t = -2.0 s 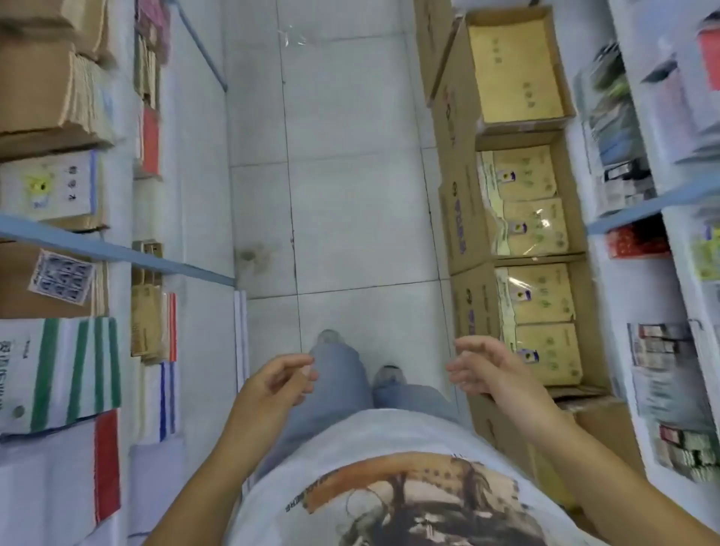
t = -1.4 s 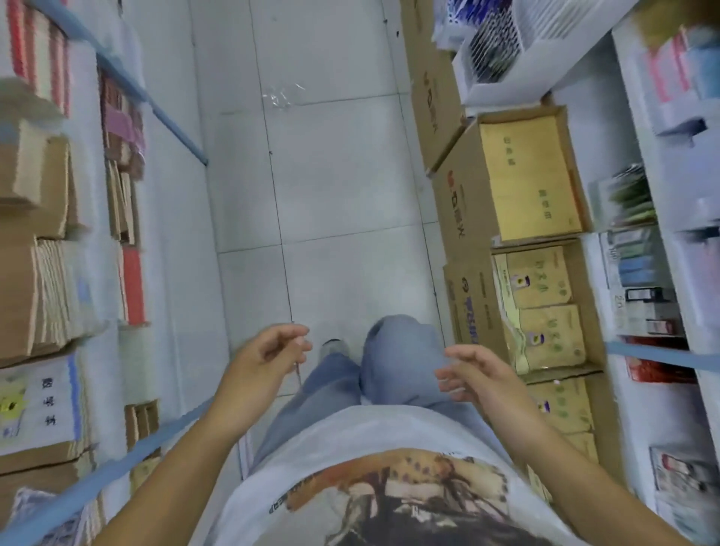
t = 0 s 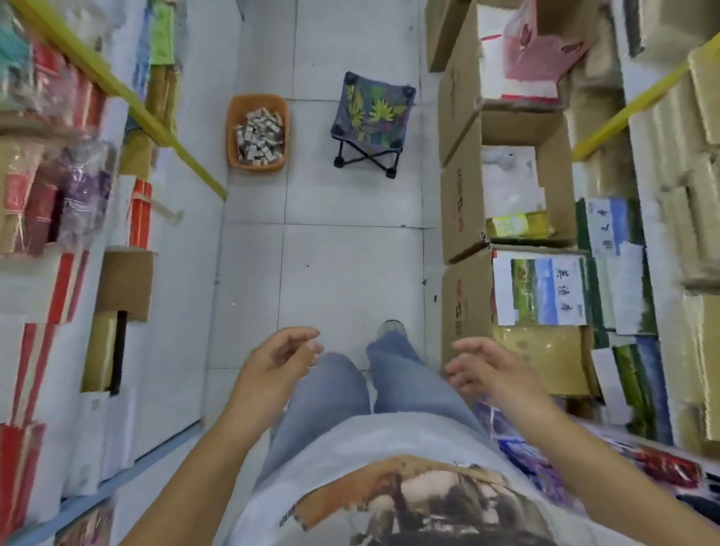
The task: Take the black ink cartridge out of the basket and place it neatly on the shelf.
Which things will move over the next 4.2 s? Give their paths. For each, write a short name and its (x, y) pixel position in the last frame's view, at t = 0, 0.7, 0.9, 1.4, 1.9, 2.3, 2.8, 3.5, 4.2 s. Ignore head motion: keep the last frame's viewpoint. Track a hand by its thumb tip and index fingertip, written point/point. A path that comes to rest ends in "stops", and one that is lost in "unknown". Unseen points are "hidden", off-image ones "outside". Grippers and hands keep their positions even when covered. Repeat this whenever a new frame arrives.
left hand: (309, 343)/(318, 335) (256, 111)/(261, 101) (256, 58)/(260, 46) (211, 44)/(212, 37) outside outside (223, 64)/(221, 63) (270, 144)/(245, 148) (263, 145)/(259, 148)
right hand: (461, 356)/(452, 348) (384, 87)/(372, 84) (381, 46)/(372, 46) outside outside outside (210, 23)/(210, 28) (268, 130)/(242, 121) (262, 124)/(257, 120)

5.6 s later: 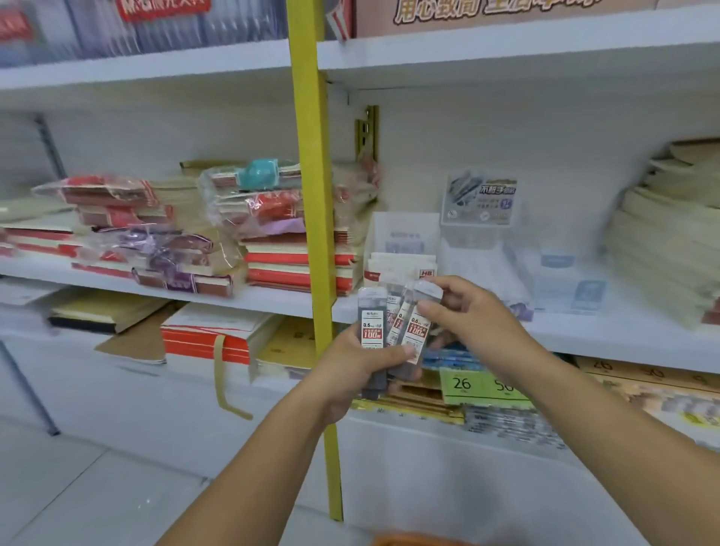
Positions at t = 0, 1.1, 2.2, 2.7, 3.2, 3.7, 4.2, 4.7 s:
black lead refill case: (416, 326) (382, 231) hidden hidden hidden hidden hidden hidden
black lead refill case: hidden (365, 267) (383, 236) hidden hidden hidden hidden hidden
black lead refill case: hidden (345, 261) (351, 257) (388, 214) (385, 229) hidden hidden hidden
black lead refill case: (372, 332) (332, 278) (332, 273) (345, 270) (351, 271) (363, 264) (383, 224) (377, 232)
black lead refill case: hidden hidden hidden hidden (338, 270) (347, 277) (353, 279) (356, 273)
left hand: (416, 342)/(409, 329) (369, 278)/(364, 274) (356, 273)/(360, 270) (369, 270)/(363, 260) (352, 266)/(364, 265) (364, 260)/(369, 257) (354, 267)/(362, 261) (358, 261)/(369, 256)
right hand: (418, 304)/(413, 287) (391, 204)/(386, 199) (387, 215)/(381, 206) (401, 191)/(398, 185) (388, 214)/(386, 204) (366, 239)/(363, 240) (386, 209)/(387, 204) (386, 206)/(378, 204)

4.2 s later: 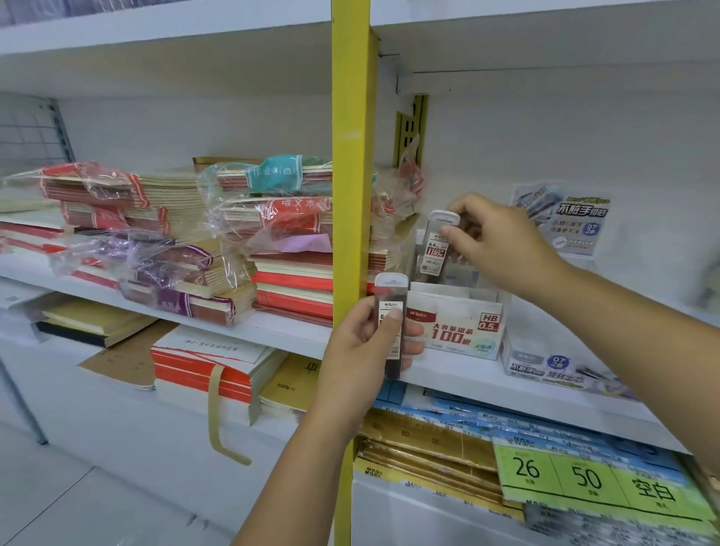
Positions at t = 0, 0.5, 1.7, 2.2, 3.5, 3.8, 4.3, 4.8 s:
black lead refill case: (390, 321) (397, 315) (458, 265) stops
left hand: (395, 307)/(406, 299) (402, 300)/(417, 294) (443, 331)/(439, 282) outside outside outside outside outside
right hand: (440, 229)/(441, 223) (442, 226)/(428, 222) (470, 232)/(462, 216) outside outside outside outside outside

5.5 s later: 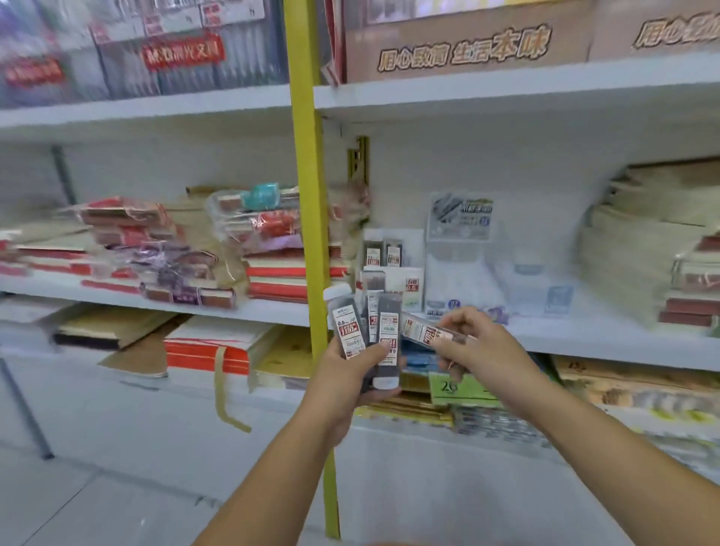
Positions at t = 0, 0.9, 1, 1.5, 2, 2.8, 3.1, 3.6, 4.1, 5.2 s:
black lead refill case: (429, 333) (393, 249) (393, 250) (385, 246) hidden hidden hidden hidden hidden hidden
black lead refill case: (387, 339) (356, 284) (354, 284) (364, 286) (397, 266) (397, 227) (388, 240) (378, 242) (378, 242) hidden
black lead refill case: (375, 312) (344, 267) (342, 267) (351, 270) (355, 276) (348, 287) (343, 289) (349, 288) (385, 298) (395, 237)
black lead refill case: (348, 329) (325, 287) (322, 287) (329, 288) (322, 288) (321, 295) (315, 297) (318, 297) (320, 294) (327, 302)
left hand: (388, 345)/(382, 327) (359, 293)/(350, 279) (358, 292)/(347, 278) (369, 295)/(361, 283) (362, 289)/(358, 281) (356, 302)/(348, 292) (348, 305)/(342, 294) (353, 305)/(351, 296) (354, 296)/(352, 291) (345, 301)/(348, 309)
right hand: (432, 343)/(437, 332) (388, 238)/(386, 228) (392, 235)/(389, 224) (383, 239)/(376, 238) (397, 257)/(387, 253) (411, 217)/(415, 205) (397, 229)/(392, 215) (377, 232)/(368, 233) (373, 276)/(357, 256) (399, 226)/(401, 213)

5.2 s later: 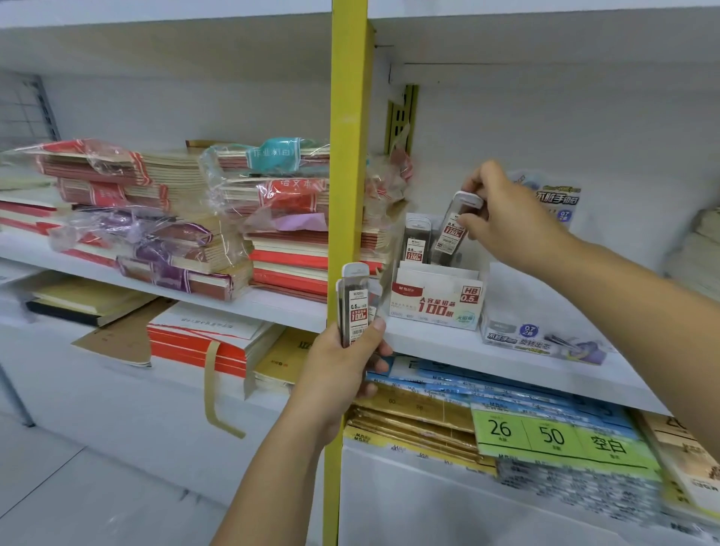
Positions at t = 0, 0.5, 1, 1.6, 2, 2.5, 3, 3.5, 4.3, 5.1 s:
black lead refill case: (453, 231) (442, 244) stops
black lead refill case: hidden (377, 305) (463, 290) (472, 241) (472, 250) (472, 250) (472, 250) hidden hidden hidden
black lead refill case: hidden hidden (405, 310) (391, 319) (392, 322) (418, 318) (483, 225) (468, 248) hidden hidden
black lead refill case: (354, 312) (354, 314) (384, 314) (372, 312) (371, 314) (388, 313) (385, 313) (382, 309) (474, 252) (469, 248)
left hand: (380, 315)/(382, 324) (397, 320)/(395, 319) (418, 313)/(426, 322) (392, 321)/(404, 310) (395, 321)/(403, 308) (421, 317)/(424, 302) (393, 312)/(403, 303) (387, 311)/(394, 299) (430, 304)/(430, 273) (435, 317)/(430, 264)
right hand: (460, 216)/(466, 197) (461, 227)/(451, 211) (470, 255)/(476, 254) (472, 219)/(476, 210) (473, 219)/(472, 217) (417, 293)/(407, 269) (483, 212)/(489, 199) (476, 221)/(473, 214) (485, 225)/(483, 214) (468, 223)/(471, 217)

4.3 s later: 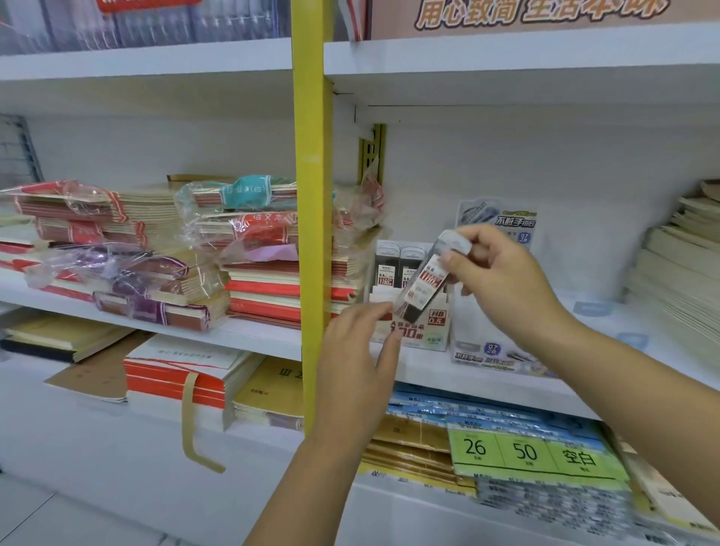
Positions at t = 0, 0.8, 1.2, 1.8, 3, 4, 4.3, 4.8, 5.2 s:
bunch of black lead refill cases: hidden hidden hidden hidden outside outside outside (438, 472) (450, 502)
bunch of black lead refill cases: hidden hidden hidden hidden outside outside (528, 532) (513, 453) (510, 467)
left hand: (397, 328)/(396, 298) (405, 339)/(398, 289) (417, 380)/(413, 342) outside outside outside (485, 543)/(473, 504) (441, 468)/(427, 441) (451, 508)/(433, 475)
right hand: (442, 252)/(438, 243) (434, 248)/(436, 243) (498, 276)/(480, 258) outside outside outside outside/(492, 510) (493, 497)/(480, 448) (490, 507)/(482, 455)

